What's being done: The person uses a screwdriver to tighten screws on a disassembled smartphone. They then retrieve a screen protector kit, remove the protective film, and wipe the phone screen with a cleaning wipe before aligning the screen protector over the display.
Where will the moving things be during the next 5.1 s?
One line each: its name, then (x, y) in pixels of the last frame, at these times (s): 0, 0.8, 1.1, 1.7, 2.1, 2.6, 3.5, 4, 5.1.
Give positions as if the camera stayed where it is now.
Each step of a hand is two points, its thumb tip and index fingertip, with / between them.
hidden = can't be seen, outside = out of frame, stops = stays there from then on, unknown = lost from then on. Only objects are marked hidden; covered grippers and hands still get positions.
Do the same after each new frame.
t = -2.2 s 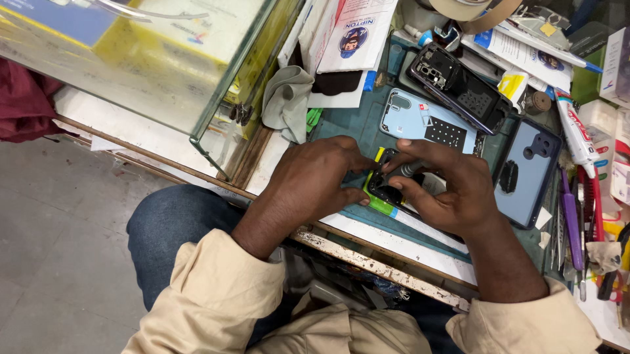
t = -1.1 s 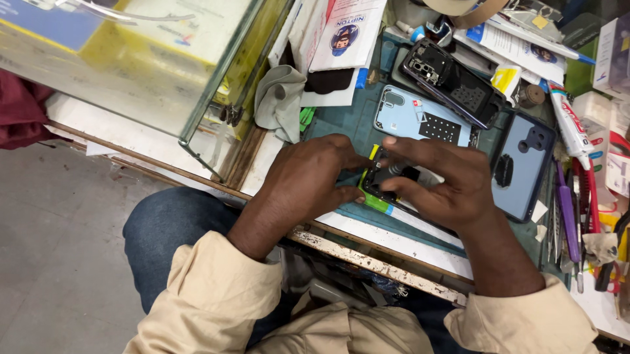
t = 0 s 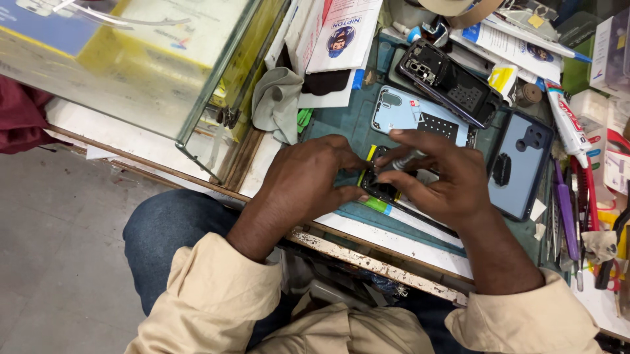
grey precision screwdriver: (402, 161) (501, 96) (495, 100) (495, 106) (446, 141) (440, 138) (425, 145) (421, 147) (409, 147)
left hand: (361, 201)/(361, 172) (363, 189)/(364, 168) (362, 190)/(365, 166) (370, 181)/(366, 163) (387, 177)/(377, 160) (381, 168)/(378, 160) (366, 197)/(366, 156) stops
right hand: (383, 179)/(396, 130) (480, 93)/(513, 68) (471, 103)/(498, 75) (472, 105)/(513, 79) (430, 148)/(465, 122) (431, 141)/(463, 118) (409, 149)/(424, 114) (406, 154)/(417, 118) (400, 163)/(410, 111)

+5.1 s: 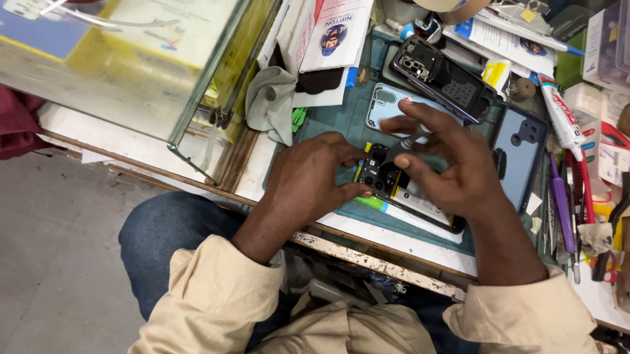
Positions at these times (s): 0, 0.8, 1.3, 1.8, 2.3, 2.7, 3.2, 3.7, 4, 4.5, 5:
grey precision screwdriver: (407, 144) (414, 144) (493, 95) (486, 99) (489, 100) (452, 126) (439, 136) (436, 135) (428, 136) (429, 127) (415, 123)
left hand: (364, 195)/(362, 157) (367, 198)/(370, 156) (375, 202)/(380, 174) (375, 201)/(379, 169) (376, 200)/(379, 168) (383, 173)/(376, 155) (377, 167)/(377, 159) (373, 169)/(374, 162) (372, 169)/(370, 162) (379, 172)/(373, 142) (376, 200)/(368, 151)
right hand: (398, 160)/(407, 107) (405, 147)/(417, 103) (475, 99)/(503, 69) (464, 106)/(489, 78) (470, 99)/(496, 73) (440, 128)/(471, 92) (428, 143)/(455, 106) (427, 144)/(452, 104) (424, 146)/(443, 94) (419, 134)/(446, 92) (407, 128)/(421, 84)

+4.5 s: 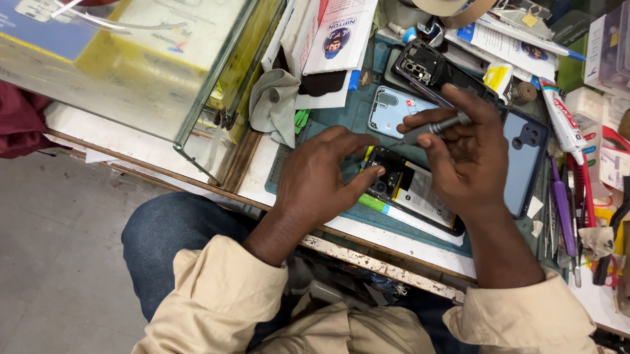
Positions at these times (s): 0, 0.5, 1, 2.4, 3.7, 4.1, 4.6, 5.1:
grey precision screwdriver: (430, 129) (416, 125) (411, 130) (406, 115) (493, 98) (474, 108) (459, 119) (433, 130)
left hand: (380, 173)/(375, 144) (377, 201)/(369, 152) (377, 204)/(369, 153) (376, 202)/(367, 152) (378, 203)/(380, 148) (379, 203)/(378, 150) (388, 188)/(385, 149) (387, 175)/(385, 167)
right hand: (421, 136)/(447, 94) (408, 130)/(422, 86) (394, 137)/(413, 88) (398, 132)/(411, 83) (473, 99)/(520, 64) (451, 113)/(479, 73) (451, 120)/(478, 75) (421, 138)/(446, 89)

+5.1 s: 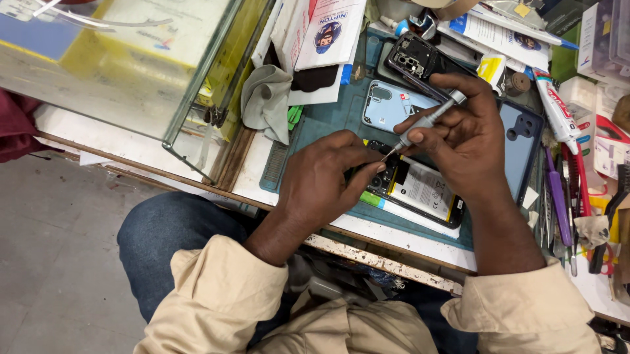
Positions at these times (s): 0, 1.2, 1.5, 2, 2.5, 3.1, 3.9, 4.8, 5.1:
grey precision screwdriver: (426, 122) (513, 105) (536, 172) (517, 172) (513, 170) (511, 163) (511, 161) (508, 167) (506, 166)
left hand: (381, 168)/(379, 160) (397, 211)/(396, 133) (392, 208)/(395, 141) stops
right hand: (415, 130)/(438, 80) (496, 116)/(557, 61) (518, 172)/(585, 144) (496, 177)/(548, 146) (494, 175)/(541, 144) (484, 167)/(527, 133) stops

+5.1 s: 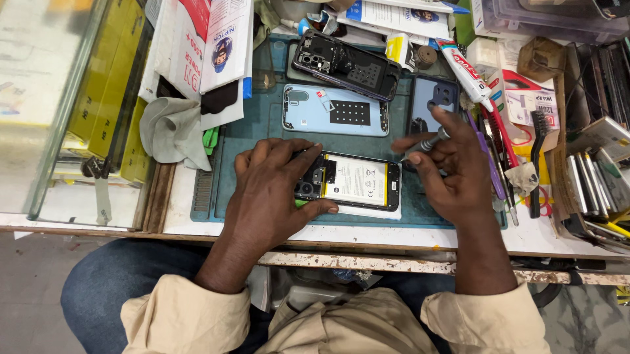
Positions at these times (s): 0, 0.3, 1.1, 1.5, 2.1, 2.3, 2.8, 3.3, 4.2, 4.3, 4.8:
grey precision screwdriver: (425, 145) (433, 144) (454, 120) (382, 92) (396, 92) (386, 108) (368, 128) (367, 129) (409, 113) (434, 119) (432, 159)
left hand: (333, 213)/(316, 147) (333, 212)/(316, 147) (331, 215)/(316, 151) (331, 212)/(314, 148) (332, 212)/(313, 146) (326, 183)/(309, 137) (322, 170)/(318, 164) (320, 172)/(318, 167) (320, 169)/(318, 160) (321, 173)/(319, 162) (321, 176)/(323, 167)
right hand: (411, 152)/(436, 109) (420, 149)/(461, 106) (435, 128)/(478, 85) (373, 99)/(389, 55) (380, 99)/(406, 57) (372, 116)/(399, 72) (357, 136)/(380, 96) (356, 139)/(376, 101) (392, 120)/(427, 90) (411, 127)/(455, 90) (418, 162)/(456, 131)

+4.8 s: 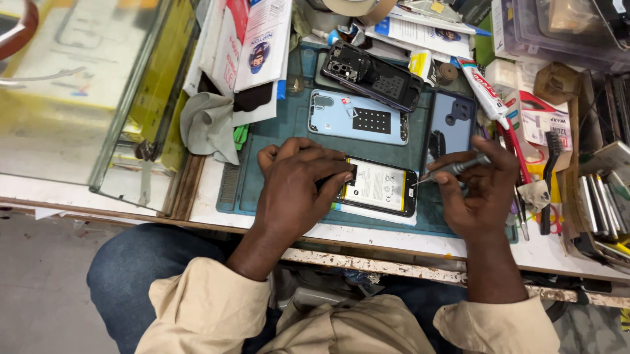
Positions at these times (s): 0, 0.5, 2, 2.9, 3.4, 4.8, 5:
grey precision screwdriver: (453, 169) (446, 172) (439, 175) (464, 183) (443, 200) (430, 195) (428, 195)
left hand: (347, 178)/(348, 169) (346, 177)/(348, 169) (346, 178)/(348, 168) (345, 179)/(347, 171) (346, 177)/(348, 169) (372, 204)/(375, 194) (373, 204)/(376, 194)
right hand: (439, 172)/(479, 144) (430, 178)/(464, 146) (428, 183)/(450, 143) (455, 192)/(465, 151) (439, 205)/(432, 169) (417, 203)/(435, 182) (416, 201)/(447, 175)

